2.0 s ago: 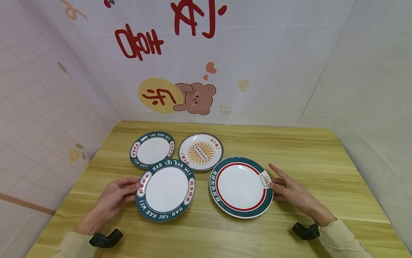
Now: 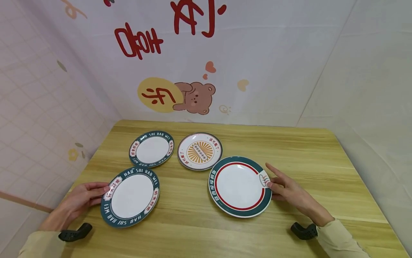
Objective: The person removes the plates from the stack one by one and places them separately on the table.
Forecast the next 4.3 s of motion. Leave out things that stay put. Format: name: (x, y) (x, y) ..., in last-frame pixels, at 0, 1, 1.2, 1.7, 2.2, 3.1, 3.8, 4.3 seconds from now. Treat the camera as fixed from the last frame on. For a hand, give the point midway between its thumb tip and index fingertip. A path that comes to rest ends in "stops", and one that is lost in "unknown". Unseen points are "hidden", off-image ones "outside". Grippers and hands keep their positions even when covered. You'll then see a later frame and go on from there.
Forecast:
left hand: (108, 189) (107, 187) (105, 186) (109, 176) (131, 171) (171, 175) (194, 178) (204, 181)

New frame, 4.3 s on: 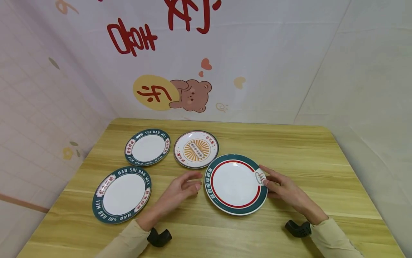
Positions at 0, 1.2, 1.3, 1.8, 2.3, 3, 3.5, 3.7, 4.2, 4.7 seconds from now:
green-rimmed plate with red ring: (236, 183) (233, 186) (233, 187) (231, 189) (230, 189) (230, 188) (229, 189) (227, 192) (217, 193) (203, 192)
left hand: (200, 179) (204, 182) (204, 182) (203, 182) (204, 183) (202, 181) (200, 181) (197, 182) (188, 182) (175, 180)

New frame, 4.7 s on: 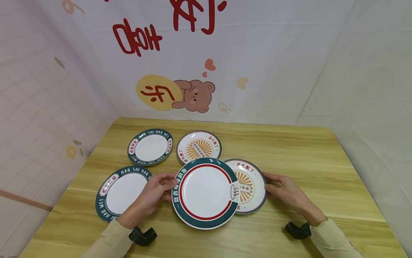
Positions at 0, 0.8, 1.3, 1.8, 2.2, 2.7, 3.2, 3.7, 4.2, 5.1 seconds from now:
green-rimmed plate with red ring: (205, 193) (189, 193) (185, 192) (183, 194) (182, 195) (182, 197) (183, 198) stops
left hand: (178, 180) (163, 178) (160, 176) (159, 175) (158, 176) (160, 176) (163, 175) (165, 175) (165, 178) (181, 171)

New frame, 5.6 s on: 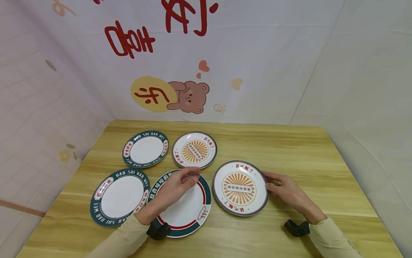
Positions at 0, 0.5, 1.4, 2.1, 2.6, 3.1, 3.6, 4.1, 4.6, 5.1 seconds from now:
white plate with orange sunburst: (240, 188) (240, 188) (240, 188) (243, 185) (243, 186) (243, 186) (244, 183) (246, 180) (248, 182) (251, 181)
left hand: (199, 175) (205, 175) (213, 173) (217, 171) (217, 170) (217, 172) (222, 174) stops
right hand: (264, 179) (264, 179) (267, 184) (269, 181) (268, 180) (269, 180) (270, 179) (272, 176) (273, 178) (278, 179)

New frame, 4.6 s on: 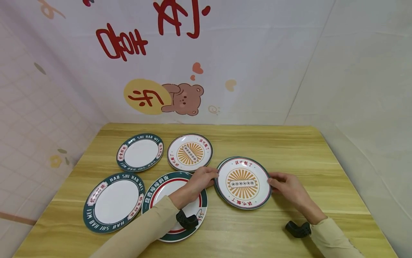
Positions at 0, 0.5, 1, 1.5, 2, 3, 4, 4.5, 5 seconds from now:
white plate with orange sunburst: (244, 183) (247, 182) (253, 175) (264, 165) (271, 157) (280, 152) (284, 157) stops
right hand: (269, 178) (273, 180) (280, 176) (290, 167) (295, 161) (304, 157) (309, 160) stops

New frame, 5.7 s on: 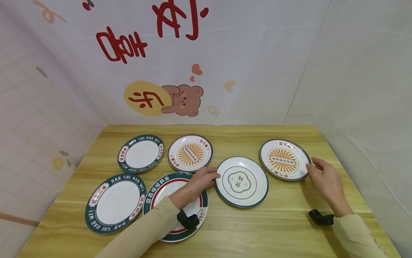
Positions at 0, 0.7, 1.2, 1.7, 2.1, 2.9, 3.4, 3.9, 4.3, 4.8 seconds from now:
white plate with flower outline: (241, 182) (241, 182) (241, 182) (241, 182) (241, 182) (241, 183) (239, 180) (238, 169) (237, 162) (236, 160)
right hand: (312, 162) (294, 169) (281, 175) (273, 178) (270, 179) (268, 182) (267, 182) (264, 176) (261, 171) (260, 169)

